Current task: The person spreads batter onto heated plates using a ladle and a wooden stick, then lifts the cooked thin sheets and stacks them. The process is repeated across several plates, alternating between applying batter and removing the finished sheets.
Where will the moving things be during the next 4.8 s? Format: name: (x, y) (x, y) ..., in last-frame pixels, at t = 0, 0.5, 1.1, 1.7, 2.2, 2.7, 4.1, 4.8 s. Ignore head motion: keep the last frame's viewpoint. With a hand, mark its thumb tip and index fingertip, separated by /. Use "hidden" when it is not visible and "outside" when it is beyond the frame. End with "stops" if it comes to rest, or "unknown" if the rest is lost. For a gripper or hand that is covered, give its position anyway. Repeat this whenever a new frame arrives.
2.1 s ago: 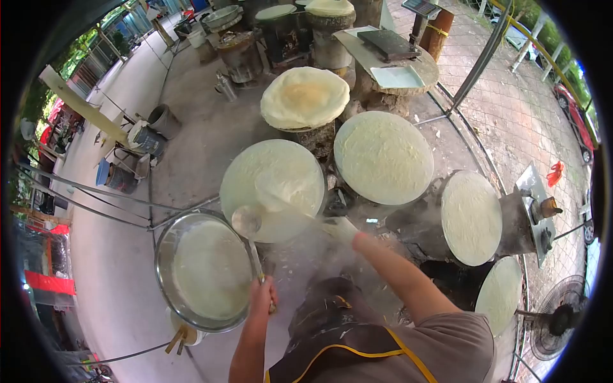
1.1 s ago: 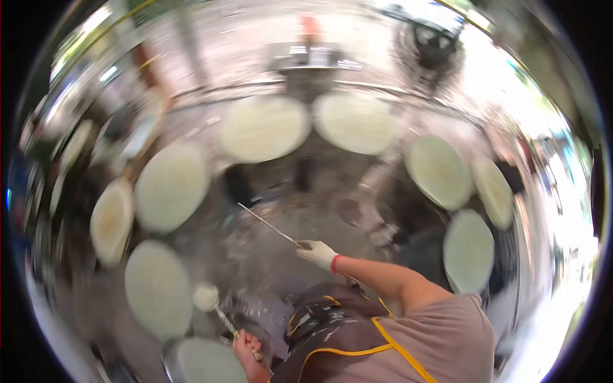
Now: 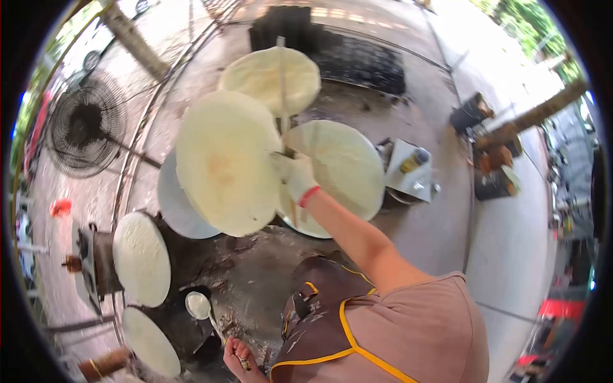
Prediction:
long-handled metal ladle: (216, 328) (247, 318) (252, 337) (248, 338) (247, 322) (252, 365) outside outside
long flat wooden spreading stick: (285, 124) (390, 161) (380, 181) (311, 22) (264, 89) (222, 164) outside outside
thin round sheet with browned centre: (230, 163) (328, 180) (321, 177) (319, 120) (268, 81) stops
left hand: (229, 339)/(232, 349) (252, 332)/(256, 330) (259, 346)/(261, 347) (259, 343)/(262, 348) (262, 330)/(267, 337) (271, 365)/(277, 368) outside outside
right hand: (275, 155)/(274, 151) (388, 181)/(392, 182) (372, 187)/(375, 189) (329, 53)/(327, 53) (279, 83)/(278, 84) (249, 164)/(240, 152) outside outside

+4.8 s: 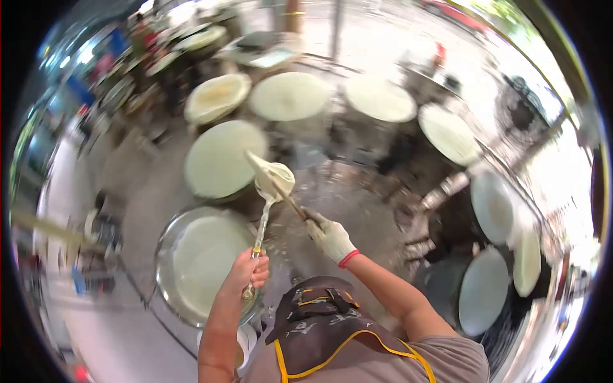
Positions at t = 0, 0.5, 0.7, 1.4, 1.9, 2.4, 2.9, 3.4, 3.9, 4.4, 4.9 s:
long-handled metal ladle: (262, 228) (489, 289) (517, 307) (500, 295) (504, 277) (503, 261) (494, 252) (502, 243) (489, 247) (466, 275) (466, 278)
long flat wooden spreading stick: (292, 204) (461, 317) (478, 327) (480, 321) (481, 311) (491, 306) (494, 298) (492, 292) (499, 301) (488, 302) (482, 314)
left hand: (264, 256)/(261, 259) (474, 300)/(476, 299) (502, 317)/(503, 315) (490, 288)/(493, 286) (495, 266)/(497, 267) (491, 245)/(499, 250) (480, 237)/(490, 240) (488, 254)/(489, 252) (476, 264)/(477, 261) (450, 286)/(452, 280) (446, 289)/(452, 280)
right hand: (310, 224)/(307, 212) (456, 339)/(457, 331) (467, 340)/(470, 335) (476, 322)/(475, 320) (479, 310)/(477, 312) (491, 307)/(488, 305) (491, 301)/(488, 301) (490, 303)/(485, 302) (496, 307)/(492, 307) (490, 310)/(484, 310) (481, 320)/(478, 318)

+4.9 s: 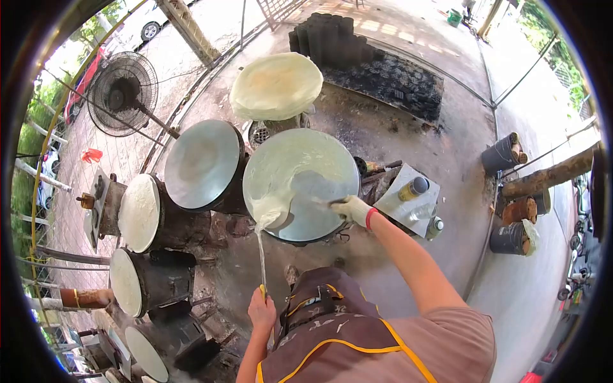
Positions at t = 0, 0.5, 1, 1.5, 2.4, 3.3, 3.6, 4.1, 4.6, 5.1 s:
long-handled metal ladle: (262, 256) (214, 261) (169, 290) (181, 294) (261, 297) (253, 284) (263, 284) (273, 287) (281, 247) (264, 256)
long flat wooden spreading stick: (324, 203) (288, 261) (257, 256) (300, 255) (335, 263) (347, 227) (357, 207) (329, 209) (329, 247) (323, 248)
left hand: (268, 297)/(259, 287) (224, 304)/(223, 298) (182, 320)/(183, 316) (194, 327)/(193, 320) (272, 335)/(274, 326) (253, 316)/(257, 310) (262, 312)/(266, 309) (277, 314)/(277, 314) (299, 271)/(295, 271) (265, 286)/(270, 285)
right hand: (331, 208)/(330, 207) (286, 270)/(286, 265) (253, 256)/(259, 256) (295, 254)/(298, 254) (348, 272)/(350, 269) (344, 229)/(346, 223) (354, 216)/(353, 211) (340, 221)/(336, 219) (332, 258)/(330, 254) (328, 254)/(326, 245)

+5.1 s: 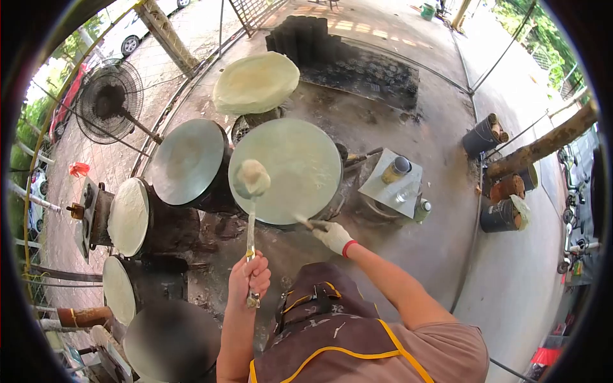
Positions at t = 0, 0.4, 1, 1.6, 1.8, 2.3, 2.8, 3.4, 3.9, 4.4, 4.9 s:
long-handled metal ladle: (252, 225) (166, 189) (176, 146) (157, 149) (153, 153) (145, 167) (131, 177) (114, 202) (117, 223) (124, 236) (122, 257)
long flat wooden spreading stick: (311, 226) (274, 188) (201, 165) (201, 169) (187, 158) (198, 159) (174, 160) (177, 160) (190, 172) (197, 154) (172, 214)
left hand: (254, 256)/(260, 255) (174, 221)/(175, 216) (170, 168)/(169, 164) (146, 174)/(147, 164) (140, 179)/(142, 166) (132, 193)/(134, 180) (130, 205)/(127, 196) (124, 218)/(124, 215) (128, 235)/(128, 233) (135, 251)/(136, 249) (128, 276)/(130, 273)
right hand: (317, 231)/(314, 224) (274, 198)/(278, 190) (197, 174)/(207, 171) (195, 167)/(199, 165) (184, 162)/(187, 162) (194, 162)/(197, 159) (179, 164)/(182, 164) (179, 161)/(185, 165) (198, 162)/(205, 166) (197, 155)/(202, 159) (172, 221)/(174, 222)

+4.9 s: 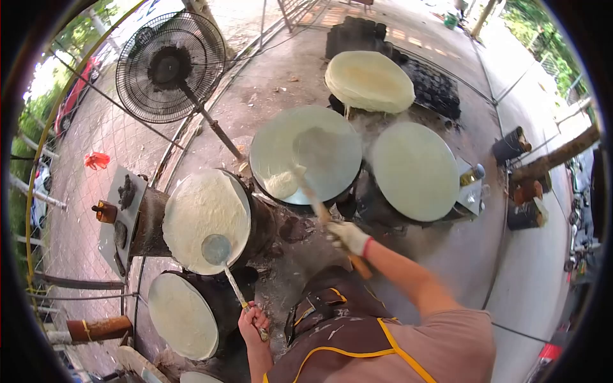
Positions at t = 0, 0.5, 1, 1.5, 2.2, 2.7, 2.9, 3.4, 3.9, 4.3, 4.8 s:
long-handled metal ladle: (233, 282) (217, 305) (230, 301) (295, 271) (306, 241) (276, 250) (279, 241) (292, 236) (314, 227) (325, 233) (307, 211)
long flat wooden spreading stick: (326, 216) (275, 231) (325, 221) (360, 209) (359, 146) (341, 175) (364, 184) (362, 173) (346, 157) (353, 138) (346, 172)
left hand: (251, 310)/(251, 304) (230, 334)/(233, 328) (246, 335)/(248, 324) (310, 303)/(311, 293) (319, 279)/(323, 266) (287, 282)/(291, 272) (289, 278)/(292, 267) (299, 270)/(302, 262) (328, 257)/(326, 251) (337, 259)/(336, 254) (323, 230)/(321, 234)
right hand: (329, 226)/(325, 227) (271, 232)/(275, 235) (319, 224)/(318, 228) (365, 215)/(365, 217) (362, 154)/(364, 147) (341, 177)/(339, 173) (362, 187)/(363, 183) (355, 173)/(353, 171) (348, 161)/(348, 161) (350, 145)/(348, 145) (358, 175)/(352, 177)

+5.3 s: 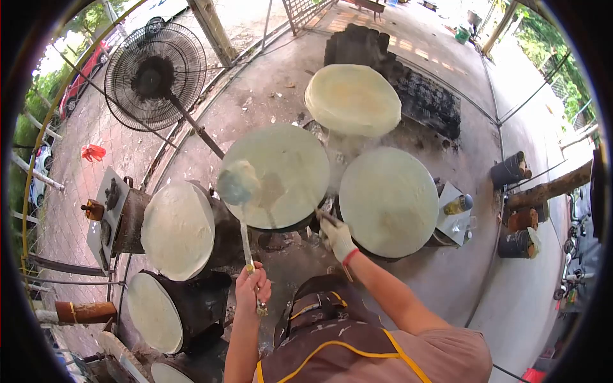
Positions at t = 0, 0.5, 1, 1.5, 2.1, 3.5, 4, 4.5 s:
long-handled metal ladle: (245, 239) (262, 210) (279, 179) (234, 238) (162, 363) (136, 337) (145, 334) (178, 296)
long flat wooden spreading stick: (325, 223) (308, 224) (316, 205) (302, 213) (149, 277) (197, 203) (159, 202) (279, 32)
thin round cream sheet: (155, 312) (155, 312) (155, 312) (155, 312) (155, 312) (177, 234) (154, 237) (289, 95)
left hand: (258, 268)/(261, 267) (277, 236)/(274, 235) (285, 200)/(280, 199) (243, 260)/(246, 257) (174, 370)/(173, 367) (146, 351)/(147, 347) (154, 345)/(156, 342) (187, 310)/(191, 307)
right hand: (321, 220)/(318, 214) (319, 229)/(316, 223) (314, 205)/(313, 199) (305, 215)/(302, 214) (159, 290)/(165, 284) (191, 208)/(199, 200) (157, 218)/(162, 212) (292, 46)/(299, 43)

